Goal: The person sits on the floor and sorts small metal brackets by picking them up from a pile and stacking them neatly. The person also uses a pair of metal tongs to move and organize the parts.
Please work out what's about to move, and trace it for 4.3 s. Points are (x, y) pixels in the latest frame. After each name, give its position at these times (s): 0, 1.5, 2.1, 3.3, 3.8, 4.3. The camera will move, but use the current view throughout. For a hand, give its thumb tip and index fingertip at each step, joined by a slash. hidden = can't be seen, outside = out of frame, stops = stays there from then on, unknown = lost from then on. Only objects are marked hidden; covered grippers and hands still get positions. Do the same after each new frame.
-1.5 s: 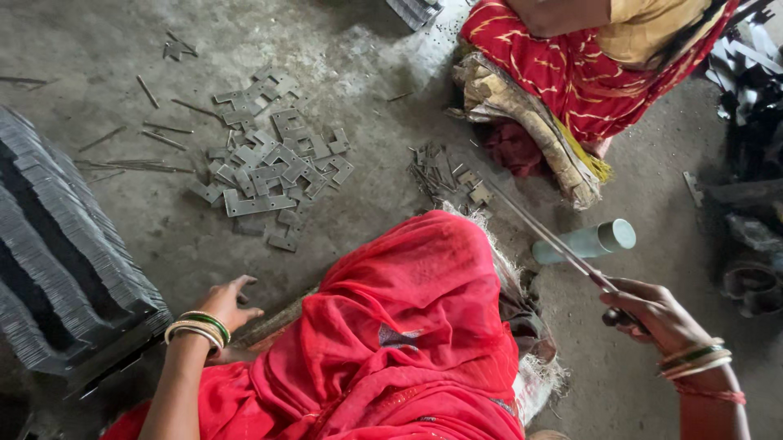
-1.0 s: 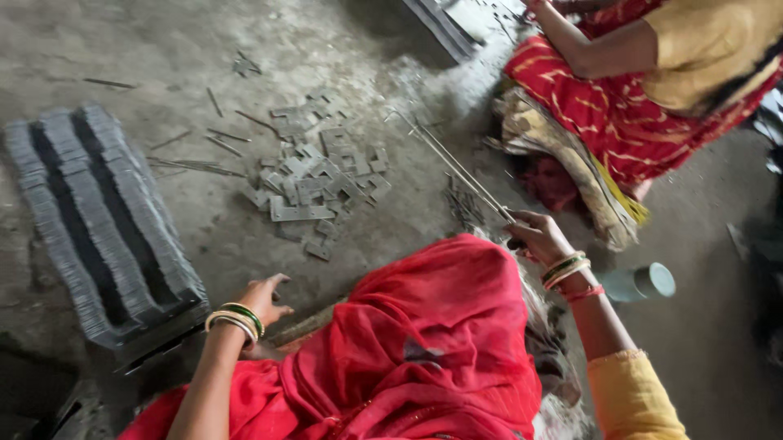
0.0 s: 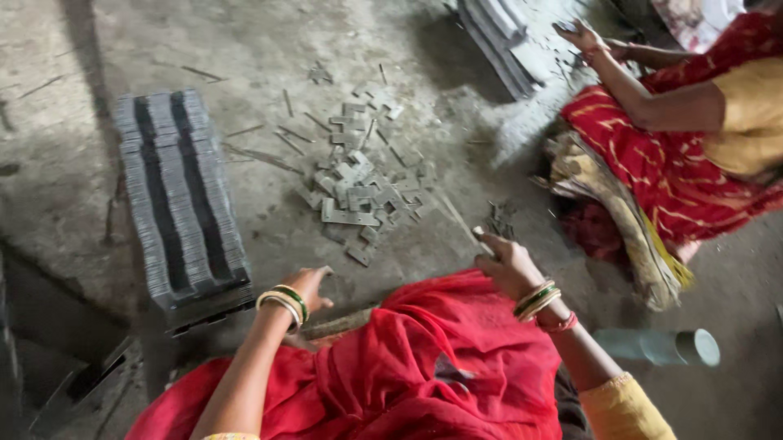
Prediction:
metal wire tongs: (450, 213) (482, 197) (456, 194) stops
small stack of E-shaped metal brackets: hidden (346, 242) (338, 252) (313, 271) (301, 265) (299, 269)
left hand: (328, 303)/(328, 271) (323, 291)/(315, 264) (328, 265)/(314, 267) (311, 258)/(304, 254) (307, 245)/(277, 244) (299, 257)/(285, 247)
right hand: (481, 260)/(478, 234) (505, 248)/(515, 225) (393, 219)/(399, 201) (380, 237)/(373, 215) (351, 238)/(356, 212) (358, 234)/(349, 210)

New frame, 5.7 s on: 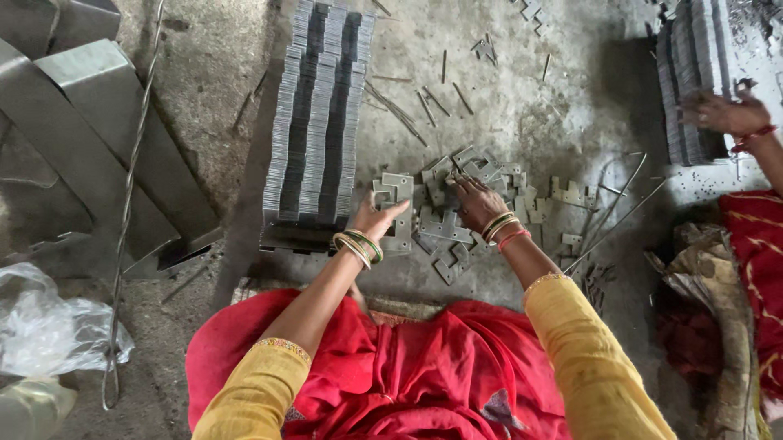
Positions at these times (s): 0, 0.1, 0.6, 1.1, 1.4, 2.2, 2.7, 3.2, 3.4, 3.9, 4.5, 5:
left hand: (407, 204)/(397, 190) (406, 201)/(396, 189) (401, 188)/(394, 181) (400, 184)/(390, 181) (404, 188)/(390, 181) (407, 184)/(400, 179) (402, 184)/(395, 184) (399, 177)/(398, 173) (400, 183)/(401, 186) (393, 178)/(376, 190) (357, 166)/(359, 165) (387, 174)/(391, 175)
right hand: (462, 205)/(452, 181) (464, 200)/(460, 182) (441, 195)/(424, 170) (445, 185)/(442, 172) (447, 229)/(439, 209) (463, 239)/(505, 223) (460, 236)/(507, 228) (455, 229)/(467, 211) (442, 225)/(465, 210) (451, 217)/(454, 214) (419, 210)/(412, 185) (454, 232)/(461, 225)

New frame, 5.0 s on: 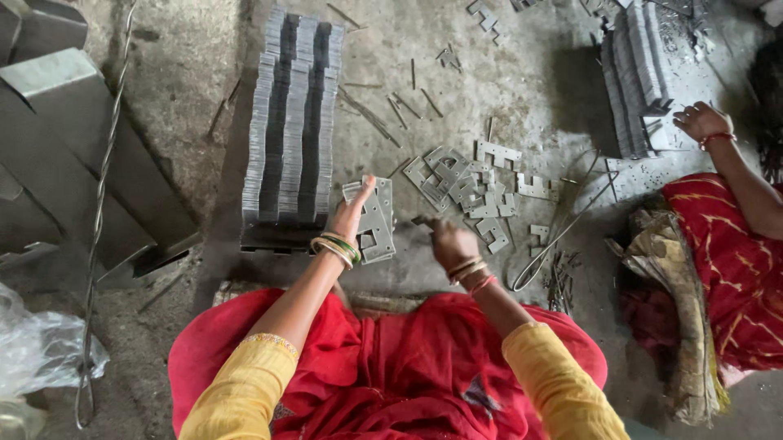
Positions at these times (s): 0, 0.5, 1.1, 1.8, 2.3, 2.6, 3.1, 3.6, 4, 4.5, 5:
small stack of E-shaped metal brackets: (373, 220) (379, 218) (372, 213) (376, 212) (377, 212) (380, 212) (376, 215) (376, 212) (376, 218) (384, 232) (427, 270)
left hand: (366, 182)/(369, 183) (380, 192)/(377, 191) (373, 180)/(370, 181) (382, 191)/(381, 190) (385, 196)/(374, 188) (366, 180)/(375, 182) (379, 191)/(381, 187) (378, 187)/(378, 185) (387, 192)/(384, 188) (392, 216)/(391, 210) (408, 266)/(411, 262)
right hand: (432, 236)/(438, 229) (449, 189)/(470, 179) (422, 220)/(436, 212) (412, 199)/(425, 192) (423, 203)/(428, 185) (437, 198)/(442, 171) (442, 205)/(444, 188) (429, 215)/(432, 208) (421, 234)/(433, 206) (447, 231)/(433, 209) (427, 294)/(445, 250)

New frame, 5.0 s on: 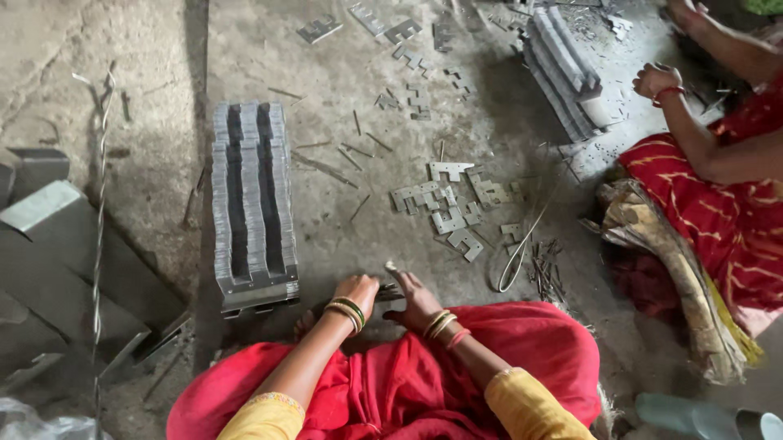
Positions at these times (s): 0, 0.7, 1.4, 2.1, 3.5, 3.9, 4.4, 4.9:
small stack of E-shaped metal brackets: (384, 291) (353, 281) (369, 285) (362, 277) (237, 274) (234, 279) (227, 276) (226, 265)
left hand: (368, 292)/(371, 289) (329, 249)/(316, 260) (362, 260)/(349, 251) (221, 265)/(179, 239) (205, 248)/(207, 256) (210, 249)/(194, 262) (206, 250)/(192, 242) (203, 237)/(186, 220)
right hand: (387, 313)/(391, 268) (383, 294)/(369, 274) (389, 292)/(381, 264) (371, 286)/(370, 263) (248, 286)/(231, 262) (230, 332)/(231, 270) (235, 315)/(227, 260) (231, 308)/(229, 246)

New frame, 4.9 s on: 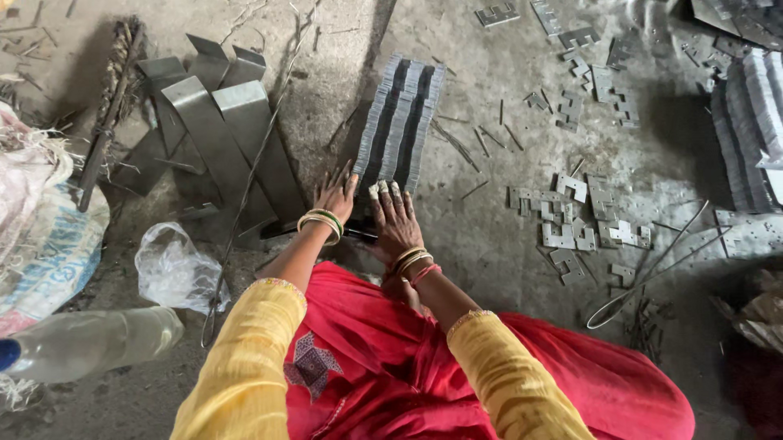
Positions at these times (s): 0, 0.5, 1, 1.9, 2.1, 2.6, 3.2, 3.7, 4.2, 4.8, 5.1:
left hand: (356, 178)/(348, 161) (356, 175)/(345, 157) (349, 171)/(346, 166) (462, 204)/(468, 214) (465, 218)/(465, 227) (477, 221)/(475, 230) (473, 226)/(469, 235) (469, 230)/(467, 238) (473, 230)/(473, 239) (459, 211)/(470, 225) (455, 217)/(455, 216)
right hand: (357, 239)/(376, 189) (382, 215)/(379, 183) (375, 234)/(405, 185) (605, 294)/(631, 283) (608, 292)/(649, 289) (615, 294)/(638, 295) (612, 298)/(634, 300) (676, 221)/(672, 213) (596, 226)/(594, 215) (536, 249)/(552, 228) (543, 234)/(548, 225)

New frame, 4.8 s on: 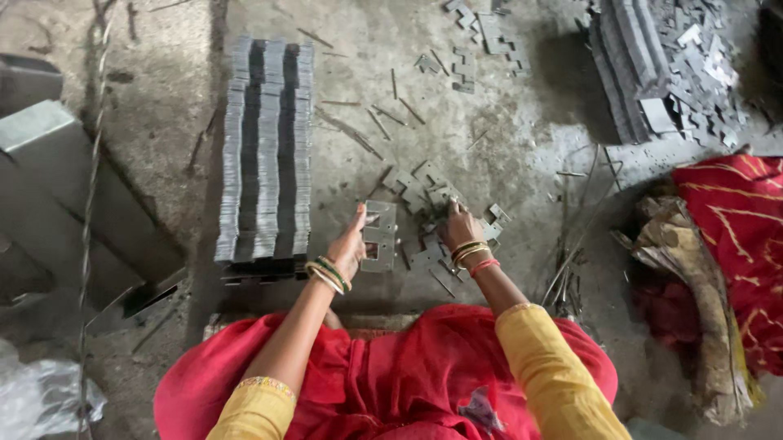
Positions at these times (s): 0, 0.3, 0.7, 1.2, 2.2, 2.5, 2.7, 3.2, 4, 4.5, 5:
small stack of E-shaped metal brackets: (378, 236) (364, 224) (358, 229) (364, 232) (372, 228) (366, 223) (360, 225) (365, 229) (368, 237) (371, 237) (376, 237)
left hand: (359, 209)/(374, 217) (356, 213)/(355, 206) (356, 213)/(351, 209) (339, 202)/(343, 201) (356, 215)/(358, 211) (365, 239)/(361, 209) (364, 234)/(360, 207) (347, 208)/(369, 211) (362, 213)/(365, 210) (357, 205)/(362, 205) (354, 206)/(360, 205)
right hand: (444, 226)/(455, 199) (448, 207)/(451, 196) (410, 203)/(415, 179) (402, 217)/(411, 191) (441, 191)/(452, 169) (440, 191)/(446, 163) (427, 201)/(441, 158) (424, 199)/(419, 191) (467, 220)/(476, 212) (433, 267)/(421, 249) (434, 224)/(434, 212)

